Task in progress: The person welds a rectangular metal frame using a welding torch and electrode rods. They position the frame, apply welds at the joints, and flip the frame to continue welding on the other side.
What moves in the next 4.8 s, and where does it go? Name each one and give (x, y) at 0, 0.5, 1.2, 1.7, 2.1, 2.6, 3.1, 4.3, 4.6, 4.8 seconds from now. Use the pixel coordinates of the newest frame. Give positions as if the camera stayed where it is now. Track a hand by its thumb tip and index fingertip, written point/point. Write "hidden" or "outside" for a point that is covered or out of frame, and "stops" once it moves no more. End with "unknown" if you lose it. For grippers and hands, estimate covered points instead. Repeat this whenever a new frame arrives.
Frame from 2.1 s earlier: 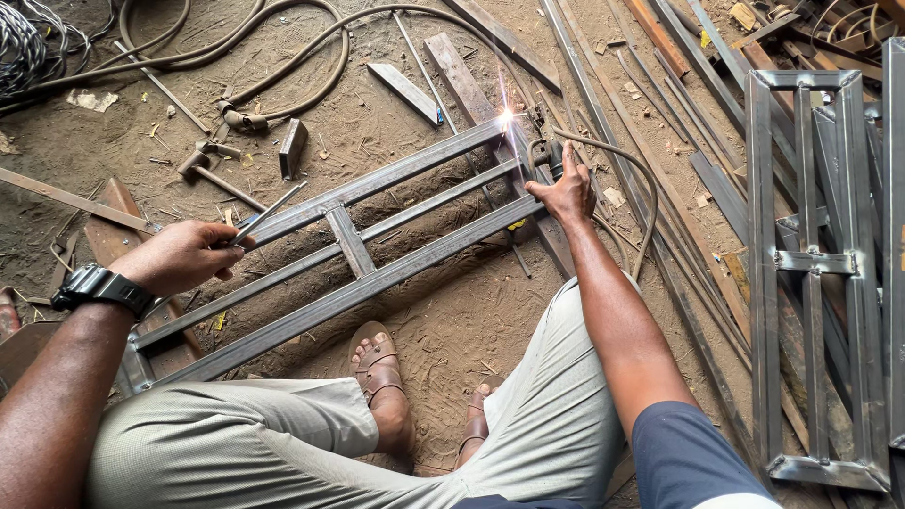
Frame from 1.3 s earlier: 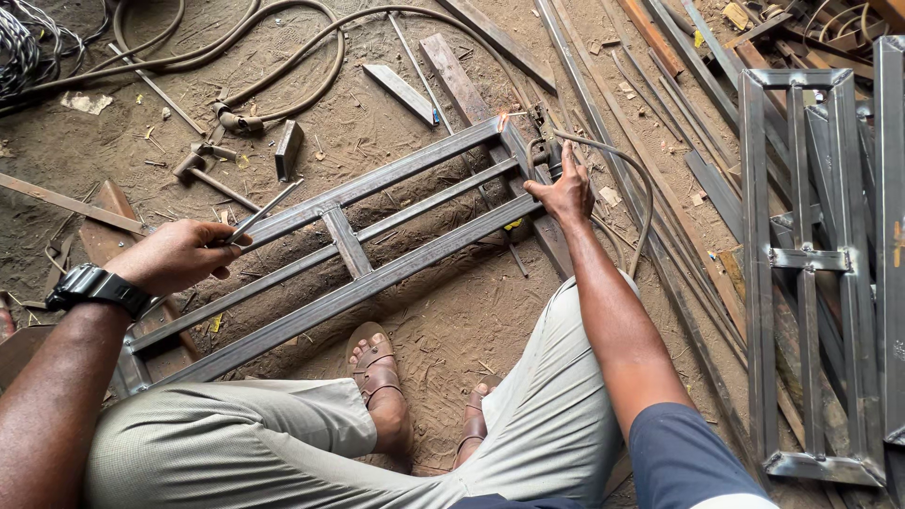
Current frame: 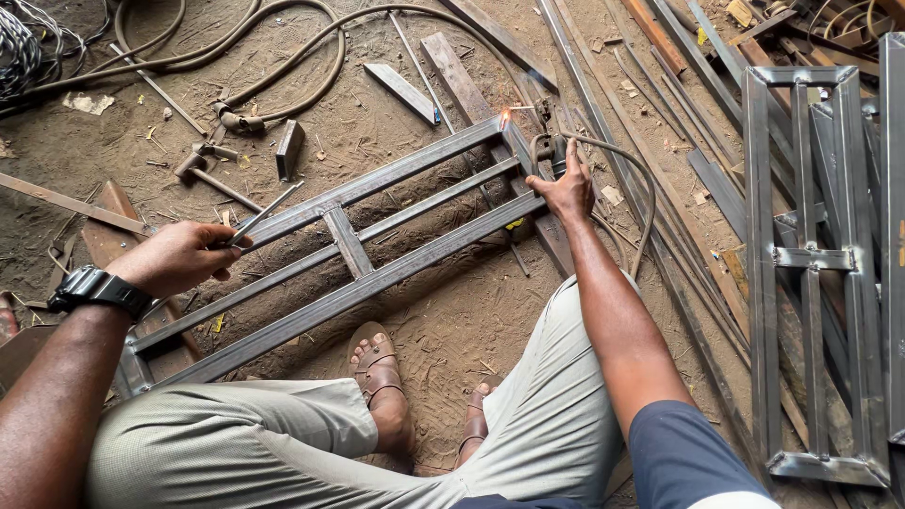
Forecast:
welding electrode holder with cable: (552, 147) (547, 150) (553, 145) (575, 179) (572, 186) (565, 188) stops
spare electrode rods: (242, 230) (240, 233) (243, 230) (260, 217) (258, 211) (256, 214) stops
left hand: (239, 254)/(245, 245) (237, 255)/(248, 246) (241, 252)/(247, 245) (259, 237)/(268, 226) (261, 231)/(271, 218) (256, 234)/(266, 221) stops
right hand: (523, 179)/(579, 129) (524, 183)/(573, 137) (528, 178)/(583, 130) (549, 216)/(601, 169) (546, 221)/(597, 177) (542, 221)/(592, 177) stops

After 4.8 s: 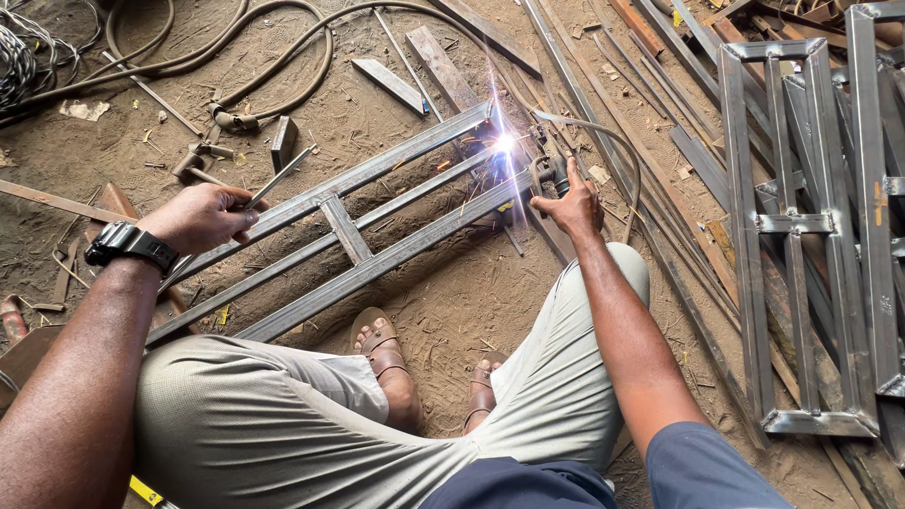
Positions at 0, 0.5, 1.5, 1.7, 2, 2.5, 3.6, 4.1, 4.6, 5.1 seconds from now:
welding electrode holder with cable: (552, 168) (551, 169) (550, 170) (550, 169) (568, 165) (587, 203) (570, 201) stops
spare electrode rods: (252, 204) (252, 202) (250, 203) (249, 204) (266, 196) (320, 173) (302, 178) stops
left hand: (256, 220)/(263, 209) (255, 220)/(262, 211) (256, 218)/(263, 210) (255, 219)/(262, 211) (271, 213)/(276, 204) (324, 189)/(333, 179) (305, 196)/(309, 186) stops
right hand: (534, 203)/(576, 157) (533, 204)/(575, 157) (533, 206)/(574, 157) (533, 204)/(575, 155) (543, 200)/(593, 152) (561, 235)/(614, 191) (551, 234)/(598, 193) stops

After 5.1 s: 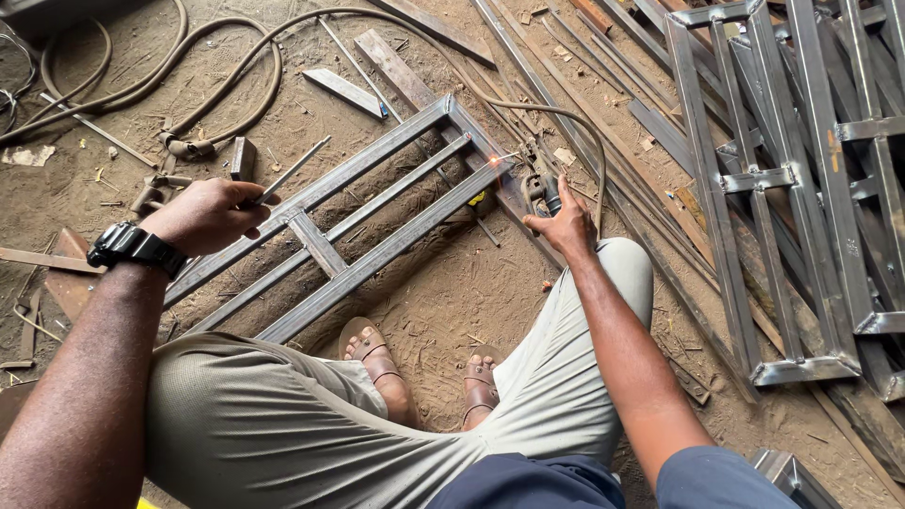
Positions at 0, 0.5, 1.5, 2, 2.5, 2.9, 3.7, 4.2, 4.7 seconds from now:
spare electrode rods: (262, 195) (260, 196) (262, 197) (278, 186) (266, 227) stops
left hand: (266, 215)/(273, 203) (265, 215)/(272, 202) (265, 218)/(270, 201) (285, 193)/(307, 179) (276, 239)/(283, 235) (275, 236)/(283, 231) (274, 234)/(283, 227) stops

